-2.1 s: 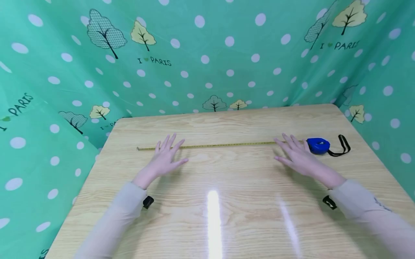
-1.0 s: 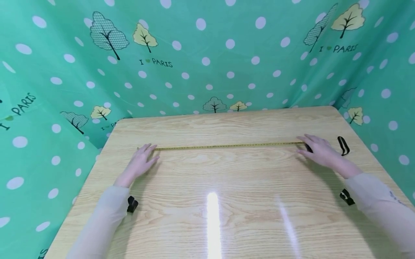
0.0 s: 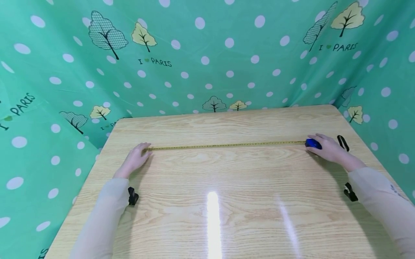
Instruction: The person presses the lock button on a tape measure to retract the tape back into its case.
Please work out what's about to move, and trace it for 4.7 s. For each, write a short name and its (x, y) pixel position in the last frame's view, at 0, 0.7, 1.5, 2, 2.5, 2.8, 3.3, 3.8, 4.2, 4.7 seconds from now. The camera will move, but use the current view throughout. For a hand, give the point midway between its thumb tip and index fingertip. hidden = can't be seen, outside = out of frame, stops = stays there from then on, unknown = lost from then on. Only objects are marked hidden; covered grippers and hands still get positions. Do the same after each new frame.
blue tape measure: (315, 145) (314, 146) (315, 143) (318, 143) (322, 146) (323, 144) (326, 144) stops
left hand: (147, 148) (146, 150) (143, 150) (141, 151) (138, 150) (134, 148) (130, 145) stops
right hand: (307, 142) (307, 144) (310, 144) (313, 145) (316, 148) (318, 147) stops

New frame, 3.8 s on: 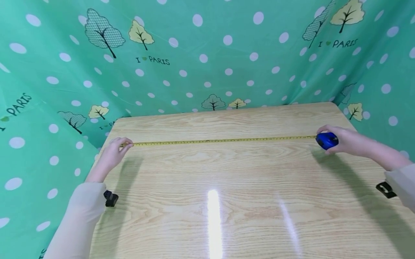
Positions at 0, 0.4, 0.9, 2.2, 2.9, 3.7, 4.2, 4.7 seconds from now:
blue tape measure: (327, 141) (327, 141) (326, 140) (324, 142) (318, 139) (314, 140) stops
left hand: (128, 145) (127, 143) (126, 143) (128, 144) (129, 143) (131, 143) (133, 144) (136, 143)
right hand: (321, 144) (320, 147) (319, 147) (320, 151) (312, 140) (309, 141) (308, 141) (306, 141)

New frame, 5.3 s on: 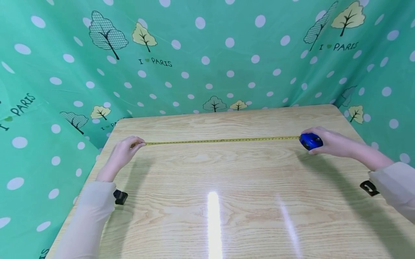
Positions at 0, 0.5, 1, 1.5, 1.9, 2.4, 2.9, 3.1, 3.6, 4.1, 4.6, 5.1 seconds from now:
blue tape measure: (311, 142) (309, 142) (306, 142) (305, 143) (302, 142) (299, 143) (296, 144) (295, 144) (294, 144) (292, 144) (290, 144) (288, 145)
left hand: (140, 144) (142, 144) (149, 145) (152, 146) (153, 145) (155, 145) (158, 144) (160, 145) (163, 145) (165, 144) (168, 145) (170, 145)
right hand: (305, 143) (303, 143) (300, 143) (299, 144) (296, 144) (293, 144) (291, 145) (290, 145) (289, 145) (286, 145) (284, 145) (282, 146)

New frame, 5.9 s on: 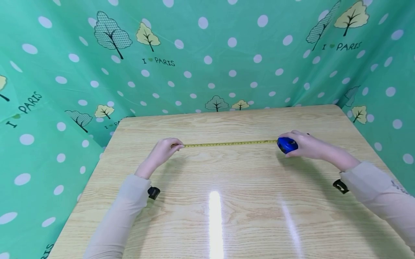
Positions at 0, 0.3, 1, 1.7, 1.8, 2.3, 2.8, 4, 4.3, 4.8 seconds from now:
blue tape measure: (288, 145) (287, 146) (285, 147) (282, 149) (282, 149) (280, 149) (278, 149) (273, 151) (272, 151) (269, 151)
left hand: (180, 147) (180, 147) (182, 148) (183, 149) (183, 148) (182, 147) (184, 147) (189, 149) stops
right hand: (281, 147) (281, 147) (279, 149) (276, 150) (276, 150) (274, 150) (272, 150) (267, 152) (266, 152) (263, 152)

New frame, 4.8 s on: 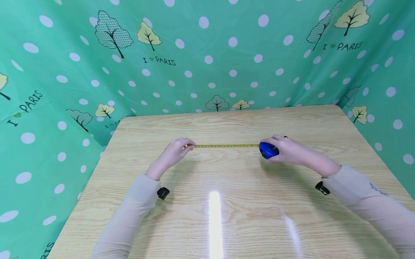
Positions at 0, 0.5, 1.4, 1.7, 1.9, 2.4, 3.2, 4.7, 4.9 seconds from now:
blue tape measure: (269, 150) (268, 151) (264, 152) (263, 152) (263, 153) (260, 152) (257, 153) (248, 155) (246, 156)
left hand: (192, 147) (197, 148) (202, 150) (205, 151) (205, 151) (206, 151) (213, 152) (222, 153) (224, 153)
right hand: (263, 152) (262, 152) (259, 153) (257, 153) (257, 153) (253, 154) (251, 155) (241, 157) (240, 158)

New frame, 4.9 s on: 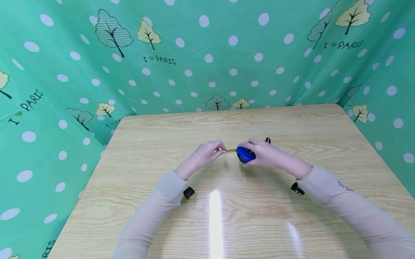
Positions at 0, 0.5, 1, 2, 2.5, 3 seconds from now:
blue tape measure: (246, 155) (246, 155) (252, 154) (258, 159) stops
left hand: (224, 152) (221, 151) (212, 151) (199, 156) (194, 157) (191, 158)
right hand: (240, 157) (239, 157) (246, 157) (252, 161) stops

